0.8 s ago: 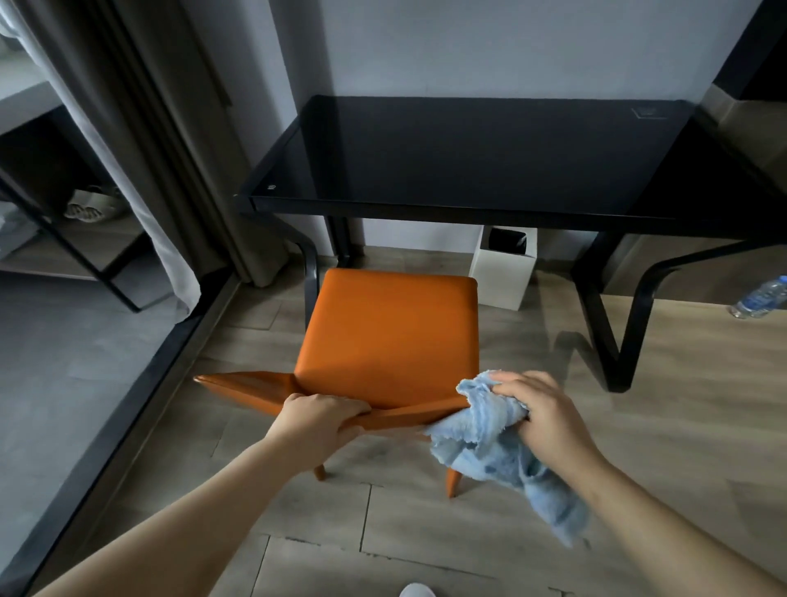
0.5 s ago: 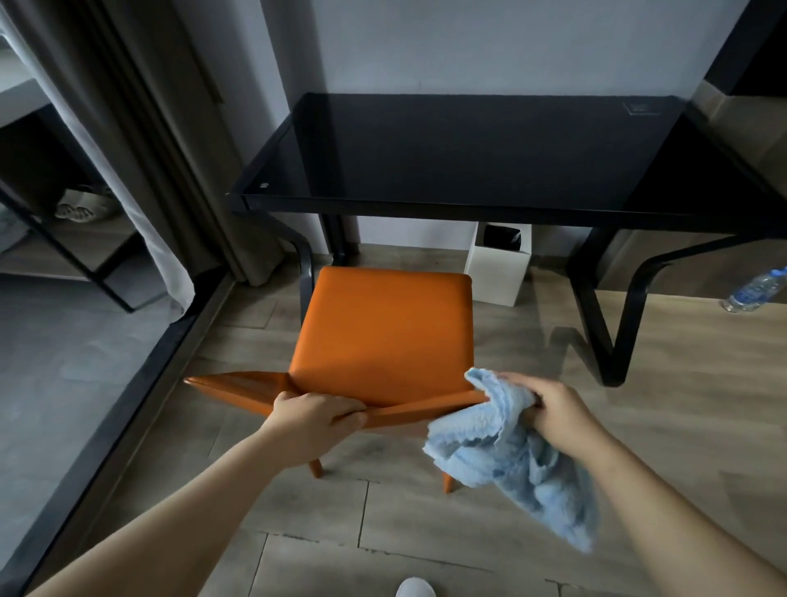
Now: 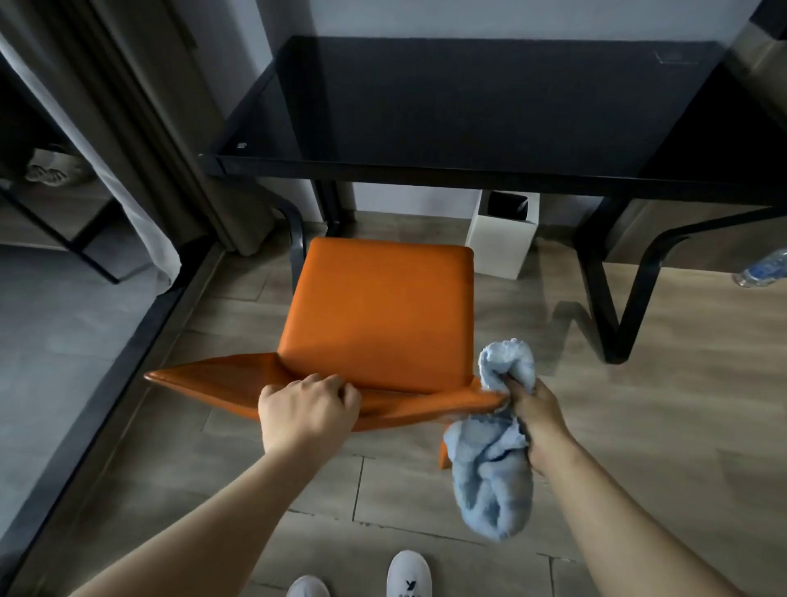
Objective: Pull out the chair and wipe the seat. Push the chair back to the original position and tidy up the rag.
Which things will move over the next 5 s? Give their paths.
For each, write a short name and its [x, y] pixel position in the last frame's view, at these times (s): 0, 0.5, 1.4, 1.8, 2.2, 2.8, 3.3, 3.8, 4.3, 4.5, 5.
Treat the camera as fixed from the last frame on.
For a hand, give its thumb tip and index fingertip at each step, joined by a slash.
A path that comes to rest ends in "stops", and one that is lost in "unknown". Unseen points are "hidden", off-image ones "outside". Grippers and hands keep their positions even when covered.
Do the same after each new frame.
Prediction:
orange chair: [369, 347] [373, 346] [372, 337] [378, 339] [381, 307] [385, 269] [382, 253] [381, 249] stops
light blue rag: [492, 449] [491, 502] [335, 445] [342, 461] [353, 392] [374, 292] [364, 241] [372, 233] [437, 239] [524, 271] outside
left hand: [338, 377]/[331, 407] [348, 373]/[337, 398] [212, 387]/[220, 388] [251, 373]/[244, 377] [266, 312]/[265, 312] [299, 225]/[297, 233] [299, 181]/[297, 185] [300, 158]/[301, 180] [431, 178]/[424, 204] [545, 249]/[532, 246] outside
right hand: [493, 362]/[489, 378] [509, 448]/[504, 453] [382, 375]/[405, 416] [368, 394]/[381, 402] [379, 327]/[389, 330] [390, 232]/[397, 245] [378, 187]/[383, 210] [380, 173]/[387, 204] [467, 191]/[449, 212] [593, 219]/[556, 229] outside

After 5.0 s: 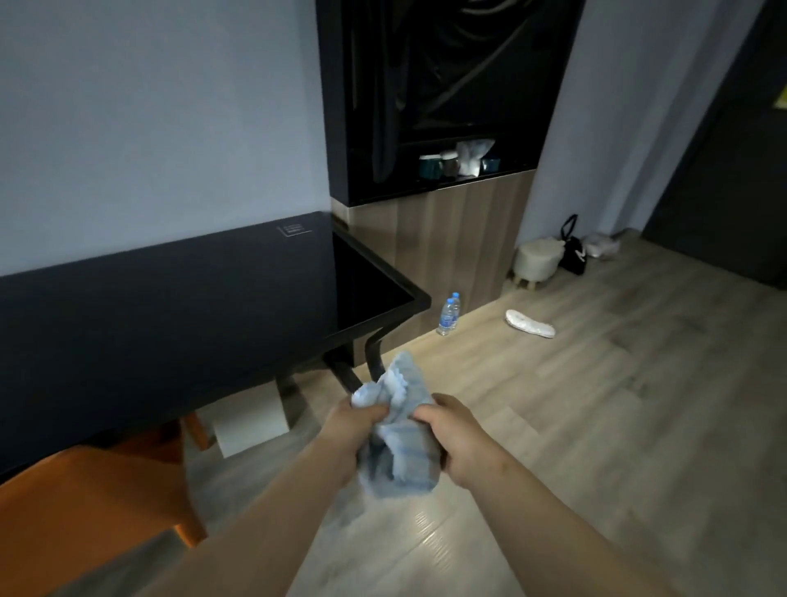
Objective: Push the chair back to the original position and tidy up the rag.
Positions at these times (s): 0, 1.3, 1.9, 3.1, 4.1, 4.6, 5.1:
light blue rag: [398, 431] [293, 285] [359, 241] [428, 215] [434, 193] [420, 179] [413, 186]
left hand: [389, 403]/[391, 407] [306, 283]/[276, 272] [345, 235]/[339, 228] [408, 202]/[418, 203] [418, 176]/[420, 177] [408, 165]/[397, 163] [409, 180]/[397, 173]
right hand: [406, 408]/[405, 403] [375, 256]/[373, 257] [402, 240]/[400, 236] [431, 215]/[425, 209] [445, 185]/[445, 187] [425, 160]/[427, 158] [411, 162]/[408, 159]

